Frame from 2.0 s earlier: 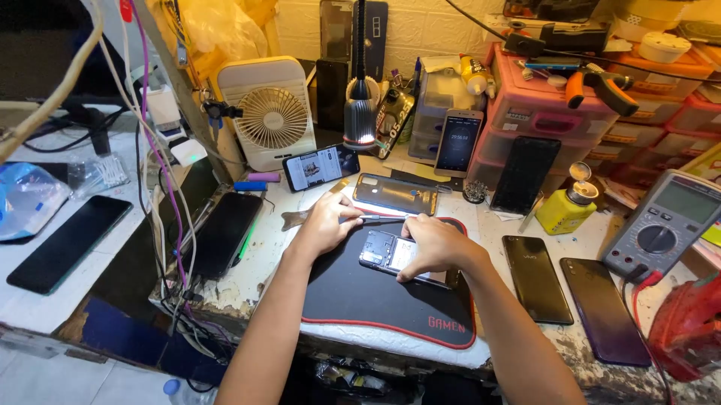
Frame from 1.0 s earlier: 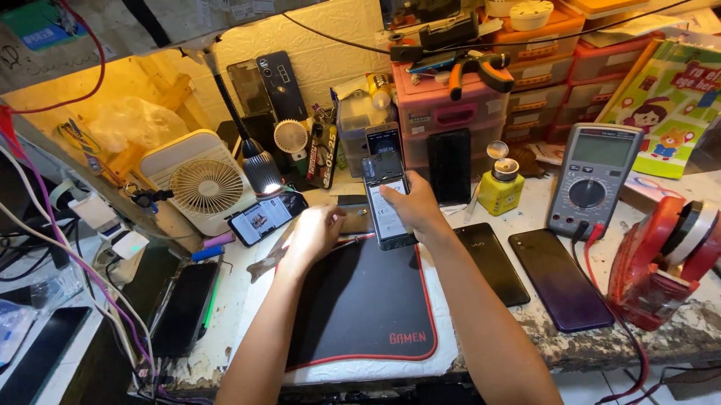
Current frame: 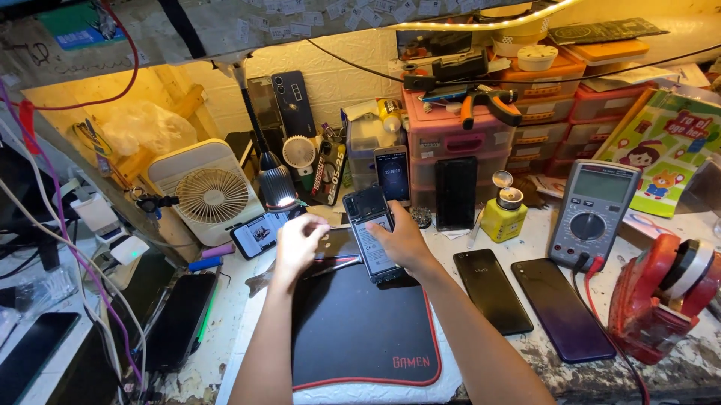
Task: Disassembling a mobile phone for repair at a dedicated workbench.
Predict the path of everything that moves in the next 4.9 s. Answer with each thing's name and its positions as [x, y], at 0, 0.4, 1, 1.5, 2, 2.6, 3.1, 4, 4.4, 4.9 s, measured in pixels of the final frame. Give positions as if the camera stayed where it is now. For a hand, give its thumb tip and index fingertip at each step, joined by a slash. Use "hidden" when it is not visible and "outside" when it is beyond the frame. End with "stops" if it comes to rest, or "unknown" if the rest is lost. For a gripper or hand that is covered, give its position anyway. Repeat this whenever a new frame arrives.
opened smartphone body: [373, 234] [359, 240] [351, 240] [352, 239] [354, 237] [355, 239] [352, 241] stops
left hand: [327, 227]/[326, 223] [339, 228]/[342, 220] [340, 230]/[337, 218] [345, 228]/[340, 217] [344, 224]/[322, 203] [342, 226]/[325, 204] [340, 225]/[325, 208] [336, 232]/[327, 217] stops
right hand: [367, 224]/[377, 206] [353, 232]/[359, 218] [348, 230]/[347, 223] [350, 225]/[352, 223] [358, 224]/[358, 223] [351, 229]/[353, 223] [351, 231]/[354, 224] [341, 230]/[341, 230] stops

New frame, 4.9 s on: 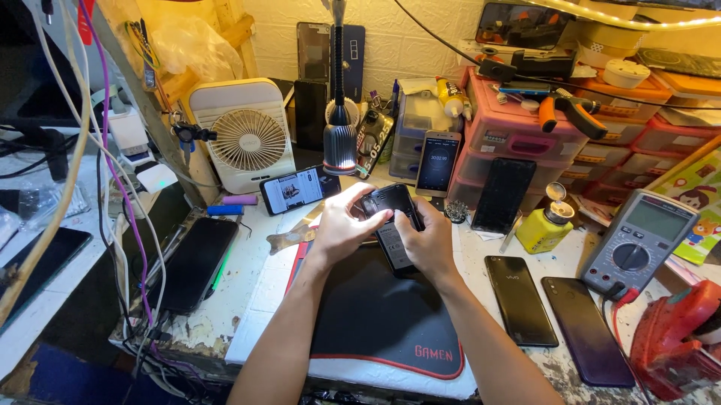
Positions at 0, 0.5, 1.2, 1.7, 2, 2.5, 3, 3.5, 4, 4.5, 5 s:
right hand: [397, 210]/[395, 209] [396, 214]/[391, 211] [387, 224]/[389, 203] [391, 216]/[396, 196] [389, 220]/[394, 201] [390, 220]/[395, 202] [390, 220]/[395, 203] [389, 221]/[394, 204] [395, 223]/[397, 208] [393, 222]/[394, 210] [404, 213]/[408, 203]

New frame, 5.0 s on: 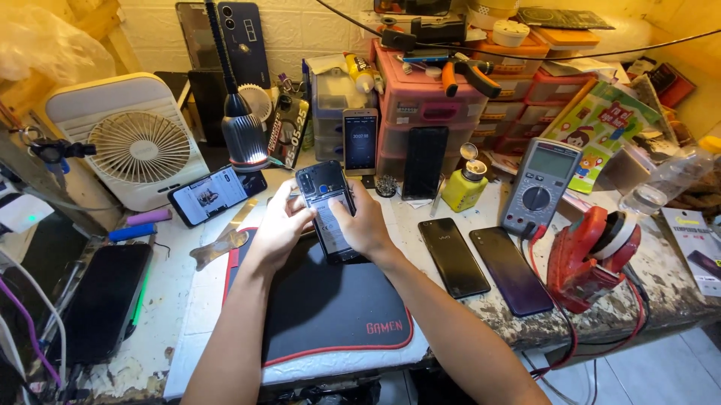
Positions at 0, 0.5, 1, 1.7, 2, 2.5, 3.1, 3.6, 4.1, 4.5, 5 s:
opened smartphone body: [331, 210] [285, 200] [266, 198] [273, 198] [278, 200] [287, 199] [295, 198] [293, 197] [296, 199] [291, 200] [280, 204]
blue phone back cover: hidden [328, 208] [319, 209] [327, 174] [334, 152] [294, 189] [297, 195] [295, 196] [297, 198] [292, 199] [280, 204]
left hand: [319, 211]/[312, 176] [262, 192]/[246, 181] [244, 191]/[240, 181] [244, 178]/[249, 174] [246, 183]/[256, 177] [265, 186]/[270, 167] [265, 181]/[271, 168] [263, 178]/[265, 166] [271, 183]/[272, 167] [262, 182]/[265, 167] [240, 190]/[247, 180]
right hand: [333, 197]/[335, 186] [343, 190]/[336, 191] [339, 222]/[336, 213] [366, 177]/[363, 178] [371, 174]/[367, 171] [330, 196]/[329, 197] [331, 205]/[329, 204] [324, 210]/[325, 203] [315, 213]/[321, 197] [309, 214]/[314, 202] [299, 228]/[324, 244]

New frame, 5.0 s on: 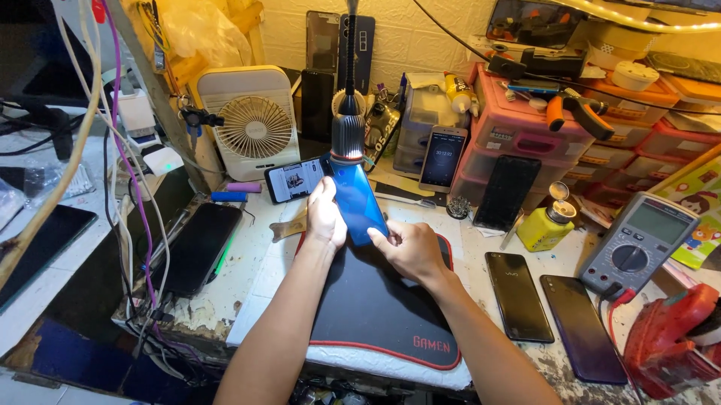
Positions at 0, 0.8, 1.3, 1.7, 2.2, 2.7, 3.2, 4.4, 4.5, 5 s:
opened smartphone body: [358, 202] [368, 201] [362, 204] [363, 203] [368, 206] [372, 210] [377, 214] [392, 230] [393, 229] [392, 244]
blue phone back cover: [358, 202] [368, 201] [362, 204] [363, 203] [368, 206] [372, 210] [377, 214] [392, 230] [393, 229] [392, 244]
left hand: [325, 182]/[332, 174] [336, 175]/[346, 168] [333, 176]/[342, 170] [336, 177]/[346, 172] [349, 178]/[360, 174] [355, 186]/[363, 181] [365, 182]/[373, 186] [387, 194]/[401, 195] [386, 193]/[399, 195] [396, 204]/[402, 216]
right hand: [373, 229]/[392, 250] [357, 228]/[376, 257] [373, 225]/[395, 254] [380, 222]/[398, 255] [371, 227]/[393, 258] [378, 220]/[397, 254] [385, 217]/[398, 254] [414, 200]/[421, 233] [418, 196]/[417, 227] [430, 200]/[432, 221]

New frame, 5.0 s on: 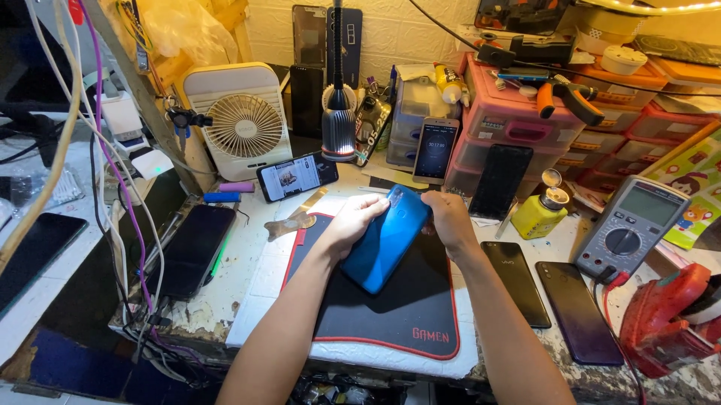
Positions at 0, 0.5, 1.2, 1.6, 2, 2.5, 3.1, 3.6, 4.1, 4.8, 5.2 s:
opened smartphone body: [385, 239] [385, 255] [405, 213] [400, 217] [398, 218] [398, 214] [404, 206] [374, 183] [379, 182] [421, 199] [402, 192]
blue phone back cover: [385, 239] [385, 255] [405, 213] [400, 217] [398, 218] [398, 214] [404, 206] [374, 183] [379, 182] [421, 199] [402, 192]
left hand: [387, 197]/[394, 209] [398, 212]/[400, 233] [395, 211]/[390, 221] [385, 216]/[389, 206] [377, 211]/[379, 228] [368, 195]/[373, 209] [369, 189]/[376, 206] [317, 176]/[337, 182] [325, 172]/[340, 184] [374, 203]/[384, 215] [347, 177]/[357, 193]
right hand: [421, 192]/[423, 213] [410, 200]/[401, 211] [404, 213]/[403, 201] [414, 207]/[411, 202] [412, 209]/[410, 202] [419, 202]/[416, 198] [430, 196]/[425, 191] [425, 188]/[407, 203] [429, 188]/[415, 205] [490, 172]/[460, 181] [462, 177]/[439, 203]

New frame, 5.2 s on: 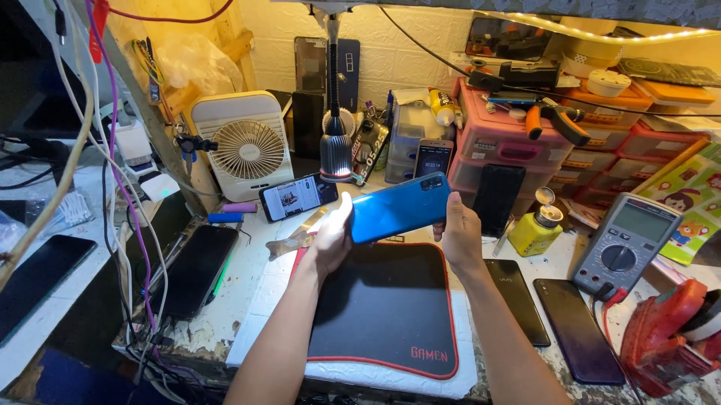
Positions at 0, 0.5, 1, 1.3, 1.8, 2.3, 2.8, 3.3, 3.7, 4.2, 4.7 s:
opened smartphone body: [399, 208] [404, 212] [404, 223] [400, 220] [397, 215] [395, 214] [407, 230] [402, 222] [413, 234] [412, 236] [400, 224]
blue phone back cover: [399, 208] [404, 212] [404, 222] [400, 219] [402, 223] [404, 226] [407, 230] [402, 222] [413, 234] [412, 236] [400, 224]
dark purple smartphone: [577, 331] [577, 331] [577, 331] [577, 331] [577, 331] [577, 331] [577, 331] [577, 331] [577, 331] [574, 337] [584, 297]
left hand: [345, 194]/[356, 209] [364, 203]/[386, 198] [383, 227]/[399, 209] [382, 226]/[397, 209] [366, 206]/[377, 208] [369, 203]/[370, 235] [406, 241]/[393, 212] [398, 252]/[388, 198] [401, 261]/[398, 214] stops
right hand: [456, 194]/[435, 219] [453, 200]/[450, 205] [425, 220]/[417, 223] [421, 220]/[419, 227] [422, 215]/[418, 228] [425, 214]/[414, 226] [443, 206]/[439, 202] [452, 220]/[452, 194] [554, 292]/[562, 285] [547, 334]/[556, 294] [581, 317]/[588, 305]

